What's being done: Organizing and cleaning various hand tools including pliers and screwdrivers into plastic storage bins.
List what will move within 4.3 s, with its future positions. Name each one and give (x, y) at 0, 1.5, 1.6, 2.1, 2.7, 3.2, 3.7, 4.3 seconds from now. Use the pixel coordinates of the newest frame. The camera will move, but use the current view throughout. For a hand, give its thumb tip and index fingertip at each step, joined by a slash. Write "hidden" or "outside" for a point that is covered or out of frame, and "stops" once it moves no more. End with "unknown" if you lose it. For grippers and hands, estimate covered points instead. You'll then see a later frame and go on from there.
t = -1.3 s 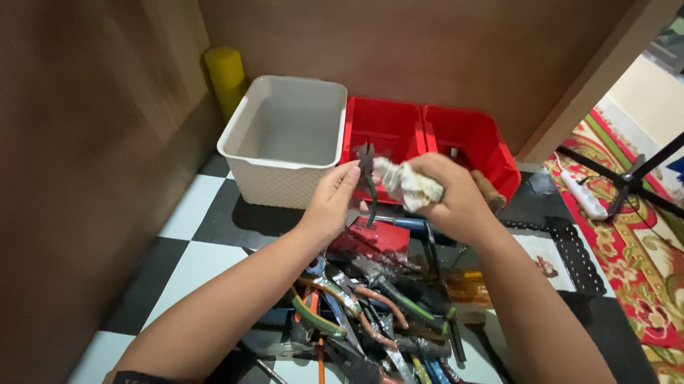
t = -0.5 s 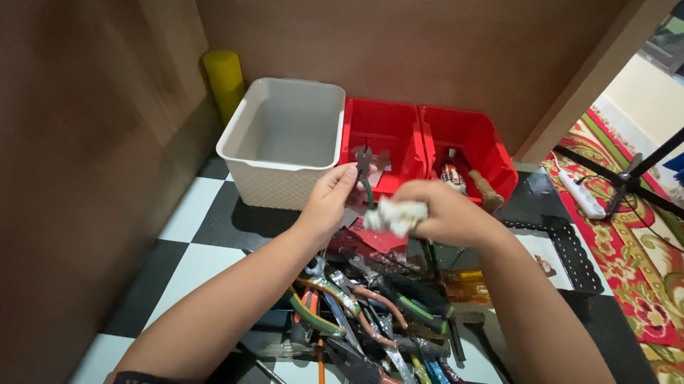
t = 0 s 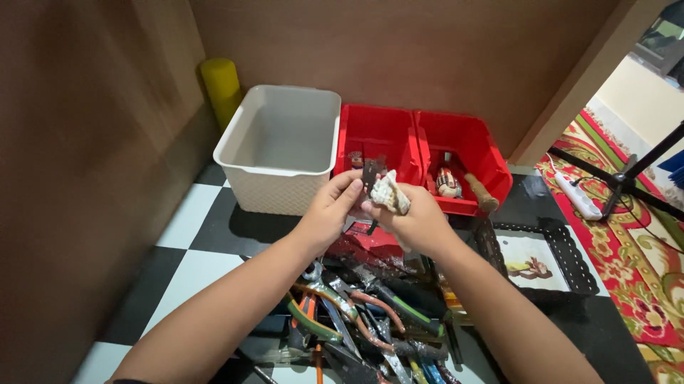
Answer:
small green-handled cutting pliers: (370, 183) (358, 183) (359, 180) (363, 183) (362, 186) (378, 209) (375, 200) (369, 229)
white checked cleaning rag: (389, 193) (394, 178) (383, 194) (392, 210) (443, 183) (398, 188) (419, 181) (342, 164)
left hand: (358, 182)/(374, 177) (357, 181)/(377, 171) (361, 187)/(379, 176) (360, 184)/(382, 178) (355, 179)/(375, 179) (373, 201)/(391, 197) (372, 199)/(392, 189) (368, 197)/(380, 192)
right hand: (367, 209)/(371, 206) (399, 193)/(395, 177) (393, 203)/(384, 182) (394, 221)/(387, 202) (446, 204)/(437, 181) (403, 200)/(395, 169) (421, 192)/(418, 168) (346, 184)/(362, 156)

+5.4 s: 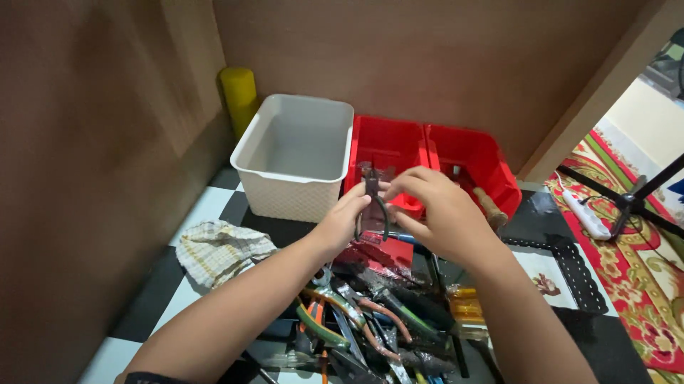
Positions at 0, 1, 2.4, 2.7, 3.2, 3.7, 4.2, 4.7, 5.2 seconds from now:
small green-handled cutting pliers: (372, 201) (385, 196) (377, 195) (375, 195) (375, 195) (415, 191) (495, 156) (458, 185) (449, 189)
left hand: (368, 198)/(388, 186) (381, 205)/(389, 180) (379, 200)/(385, 185) (377, 199)/(382, 185) (378, 199)/(383, 186) (378, 196)/(390, 183) (370, 191)/(385, 182) stops
right hand: (392, 219)/(391, 195) (401, 229)/(409, 222) (391, 228)/(399, 192) (393, 226)/(400, 193) (396, 226)/(401, 195) (431, 214)/(436, 195) (485, 159)/(504, 165) (453, 195)/(472, 180) (461, 189)/(463, 184)

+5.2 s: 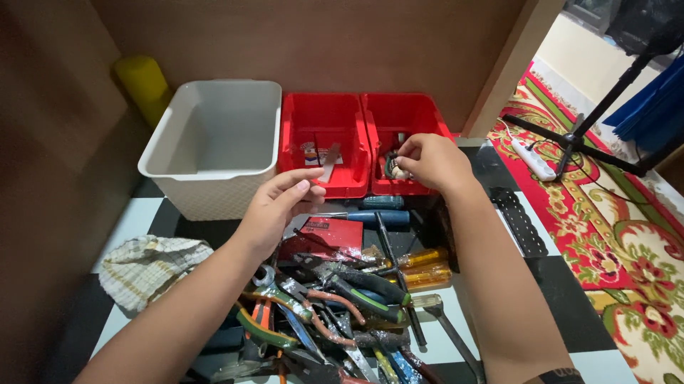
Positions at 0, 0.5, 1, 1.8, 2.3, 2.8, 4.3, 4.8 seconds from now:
small green-handled cutting pliers: (390, 163) (387, 161) (382, 154) (365, 167) (327, 175) (334, 174) (324, 233) (331, 216)
left hand: (304, 183)/(321, 172) (304, 184)/(320, 174) (306, 185)/(321, 174) (314, 189)/(328, 166) (316, 188)/(320, 186) (292, 172)/(314, 165) (307, 182)/(319, 171) (295, 176)/(308, 166)
right hand: (402, 162)/(404, 156) (396, 160)/(397, 161) (389, 172)/(383, 166) (385, 156)/(384, 132) (342, 208)/(325, 150) (345, 198)/(338, 155) (350, 213)/(333, 212) (360, 208)/(352, 205)

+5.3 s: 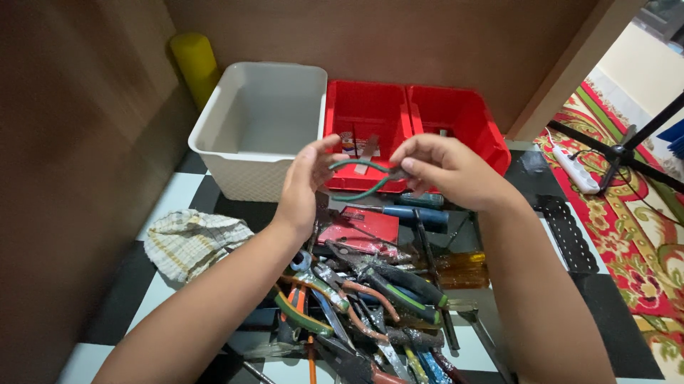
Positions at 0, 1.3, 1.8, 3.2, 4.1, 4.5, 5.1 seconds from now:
small green-handled cutting pliers: (369, 178) (358, 199) (365, 218) (425, 152) (423, 149) (427, 146) (423, 141)
left hand: (310, 149)/(337, 140) (377, 222)/(377, 218) (380, 238)/(382, 232) (366, 201)/(377, 199) (364, 200)/(374, 197) (365, 201)/(375, 198) (368, 203)/(377, 202)
right hand: (405, 163)/(394, 163) (374, 199)/(381, 194) (377, 190)/(366, 182) (441, 151)/(437, 132) (434, 143)/(435, 141) (444, 121)/(446, 120) (438, 114)/(435, 111)

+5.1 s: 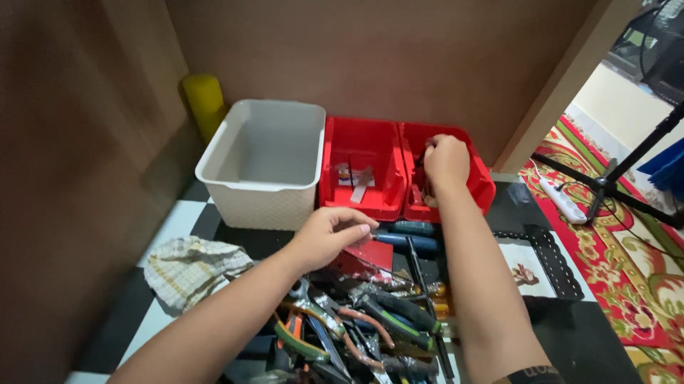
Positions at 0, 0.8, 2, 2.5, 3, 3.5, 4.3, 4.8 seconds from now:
small green-handled cutting pliers: (418, 169) (416, 189) hidden hidden hidden hidden hidden hidden
left hand: (366, 229)/(375, 227) (368, 226)/(377, 223) (369, 230)/(374, 225) (371, 239)/(373, 233) (372, 239)/(373, 234) (371, 238)/(373, 233) (354, 207)/(356, 204) (354, 209)/(354, 202)
right hand: (431, 144)/(429, 141) (428, 147)/(428, 141) (414, 235)/(418, 230) (389, 239)/(389, 223) (382, 230)/(389, 225) (383, 230)/(393, 227) (406, 184)/(403, 182) (374, 241)/(381, 235)

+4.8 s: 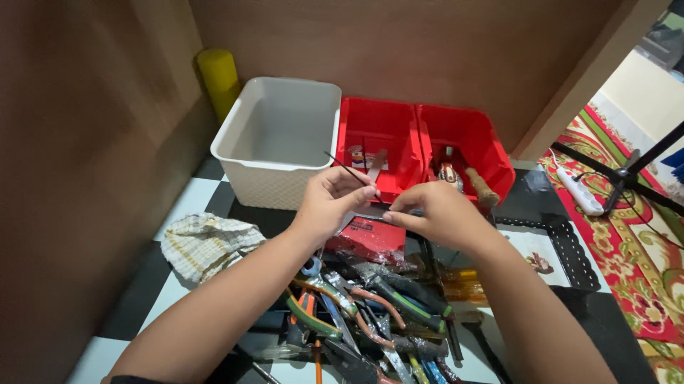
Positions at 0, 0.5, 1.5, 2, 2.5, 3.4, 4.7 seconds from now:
left hand: (369, 189)/(369, 182) (342, 166)/(352, 169) (350, 171)/(355, 179) (373, 186)/(376, 188) (325, 162)/(353, 181) stops
right hand: (388, 221)/(395, 216) (433, 223)/(445, 221) (432, 223)/(447, 219) (419, 193)/(422, 186) (378, 157)/(378, 151) (424, 218)/(407, 210) (480, 243)/(465, 238)

